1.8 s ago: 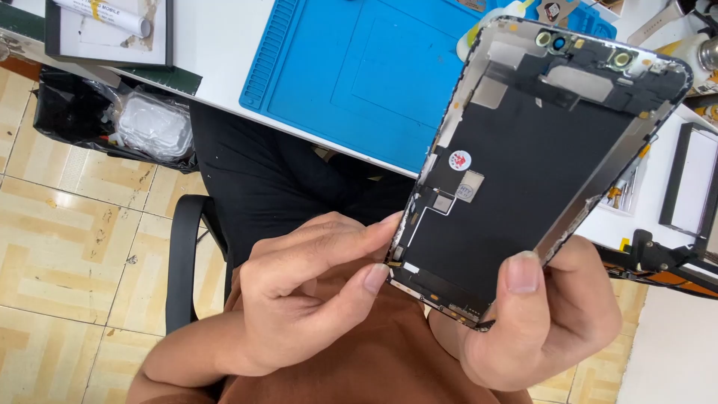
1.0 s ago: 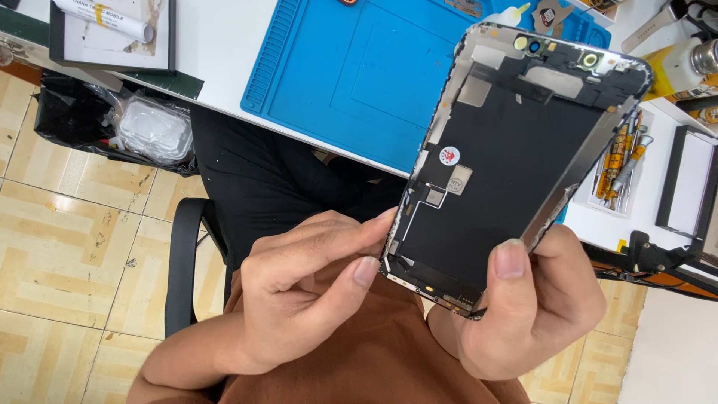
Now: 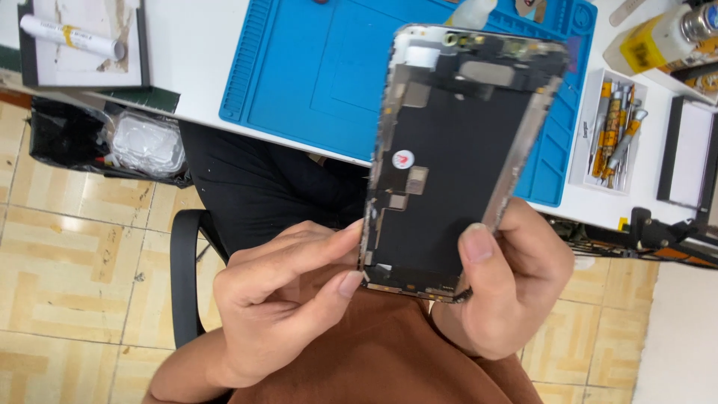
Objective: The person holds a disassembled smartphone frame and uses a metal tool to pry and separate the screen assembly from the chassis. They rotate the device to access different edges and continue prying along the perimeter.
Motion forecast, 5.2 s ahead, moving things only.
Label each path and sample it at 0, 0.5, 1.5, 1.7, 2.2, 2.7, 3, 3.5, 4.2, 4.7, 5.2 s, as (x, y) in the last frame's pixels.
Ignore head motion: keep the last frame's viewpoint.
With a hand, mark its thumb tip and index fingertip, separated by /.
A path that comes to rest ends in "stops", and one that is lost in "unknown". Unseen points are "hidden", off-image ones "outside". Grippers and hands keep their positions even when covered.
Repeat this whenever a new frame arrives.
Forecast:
smartphone screen assembly: (457, 164) (436, 170) (432, 204) (432, 209) (432, 225) (438, 236) (449, 261) (448, 264) (450, 284) (468, 308) (478, 336)
left hand: (358, 275)/(351, 227) (373, 278)/(373, 227) (409, 292)/(398, 258) (411, 296)/(400, 262) (420, 333)/(409, 281) (423, 338)/(417, 295) (422, 342)/(421, 311) (423, 353)/(418, 313) (392, 325)/(364, 328) (403, 343)/(406, 356) (404, 393)/(414, 367)
right hand: (473, 229)/(460, 250) (512, 219)/(501, 269) (506, 252)/(494, 293) (504, 259)/(494, 294) (504, 251)/(497, 294) (508, 266)/(494, 295) (509, 285)/(488, 299) (506, 281)/(489, 294) (452, 279)/(458, 259) (457, 302)/(449, 276) (450, 284)/(462, 277)

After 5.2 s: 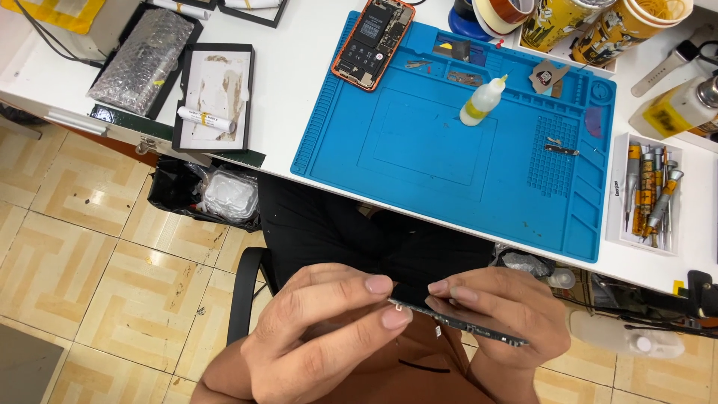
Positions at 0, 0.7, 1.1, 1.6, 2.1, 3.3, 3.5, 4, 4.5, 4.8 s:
smartphone screen assembly: (458, 321) (458, 314) (469, 295) (464, 285) (462, 283) (434, 283) (434, 283) (433, 281) (429, 243) (427, 235)
left hand: (387, 331)/(395, 313) (372, 368)/(405, 320) (426, 331)/(393, 323) (430, 343)/(394, 325) (430, 342)/(400, 326) (397, 268)/(362, 237) (396, 266)/(361, 234) (396, 258)/(364, 228) (394, 198)/(389, 158) (394, 187)/(394, 158)
right hand: (451, 296)/(457, 287) (431, 294)/(453, 283) (451, 270)/(453, 258) (440, 264)/(425, 258) (437, 263)/(422, 258) (455, 302)/(456, 290) (452, 303)/(456, 296) (453, 302)/(455, 294) (453, 267)/(459, 268) (448, 258)/(457, 269)

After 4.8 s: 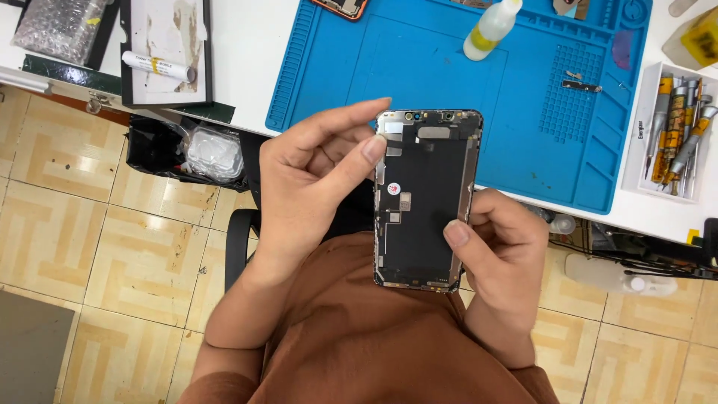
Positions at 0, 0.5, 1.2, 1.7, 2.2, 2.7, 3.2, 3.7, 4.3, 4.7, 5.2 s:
smartphone screen assembly: (424, 200) (464, 95) (487, 136) (488, 144) (488, 139) (505, 136) (505, 141) (479, 162) (489, 178) (491, 178) (493, 173)
left hand: (382, 142)/(382, 105) (421, 216)/(409, 130) (440, 270)/(421, 164) (441, 276)/(427, 175) (446, 271)/(430, 170) (442, 254)/(427, 159) (443, 251)/(429, 151) (418, 225)/(410, 165) (421, 244)/(422, 185) (424, 239)/(422, 183) (423, 233)/(423, 174)
right hand: (449, 223)/(459, 235) (504, 113)/(500, 136) (532, 161)/(515, 171) (535, 176)/(517, 182) (536, 172)/(517, 182) (548, 170)/(528, 181) (542, 178)/(526, 190) (528, 183)/(510, 199) (540, 213)/(528, 223) (539, 217)/(528, 231) (539, 209)/(525, 221)

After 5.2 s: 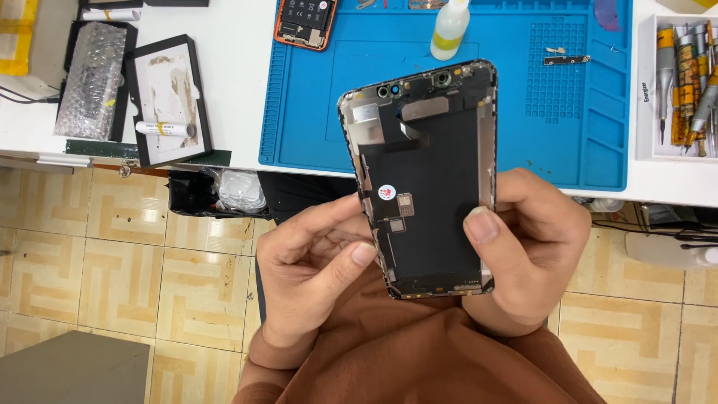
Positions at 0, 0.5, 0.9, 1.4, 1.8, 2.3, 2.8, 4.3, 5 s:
smartphone screen assembly: (426, 182) (424, 171) (424, 166) (421, 166) (422, 170) (408, 174) (410, 174) (413, 176) (413, 180)
left hand: (370, 249)/(357, 195) (369, 235)/(355, 186) (368, 227)/(358, 180) (366, 230)/(356, 183) (366, 230)/(356, 183) (356, 230)/(345, 180) (333, 220)/(348, 188) (327, 223)/(347, 195) (328, 229)/(346, 196)
right hand: (476, 211)/(474, 223) (471, 199)/(466, 205) (470, 194)/(472, 208) (465, 197)/(467, 211) (466, 201)/(468, 214) (444, 209)/(449, 215) (449, 202)/(463, 229) (454, 204)/(465, 230) (455, 214)/(455, 218)

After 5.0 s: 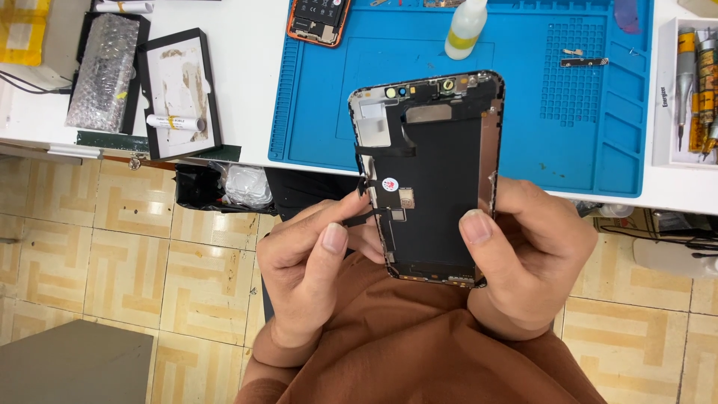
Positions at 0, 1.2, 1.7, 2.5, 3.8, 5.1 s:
smartphone screen assembly: (429, 180) (427, 181) (425, 177) (421, 170) (441, 143) (417, 137)
left hand: (341, 227)/(360, 194) (334, 232)/(358, 195) (332, 233)/(356, 197) (330, 220)/(355, 185) (396, 243)/(392, 247) (363, 225)/(361, 244)
right hand: (471, 215)/(470, 220) (469, 212)/(469, 225) (469, 210)/(469, 227) (461, 196)/(471, 224) (477, 174)/(478, 198) (446, 155)/(450, 181)

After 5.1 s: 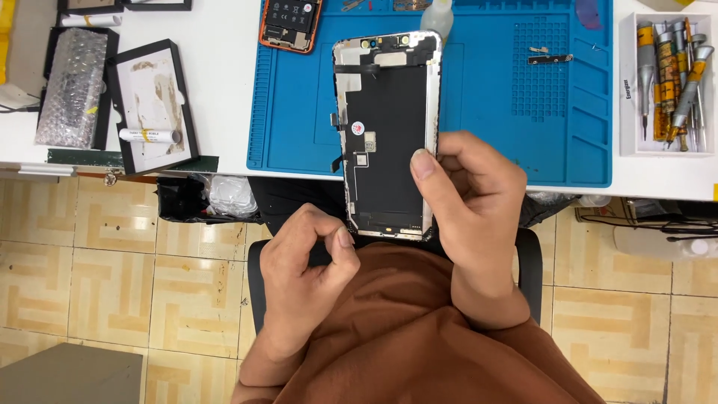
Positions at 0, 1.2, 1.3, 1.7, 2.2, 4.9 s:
smartphone screen assembly: (388, 137) (377, 146) (376, 147) (404, 119) (361, 178) (294, 215)
left hand: (341, 228)/(340, 246) (360, 230)/(363, 230) (363, 229)/(363, 232) (297, 235)/(300, 239) (302, 193)/(352, 134) (244, 205)/(327, 169)
right hand: (417, 153)/(424, 179) (408, 159)/(416, 179) (407, 157)/(411, 179) (439, 123)/(428, 130) (389, 182)/(388, 197) (571, 371)/(600, 338)

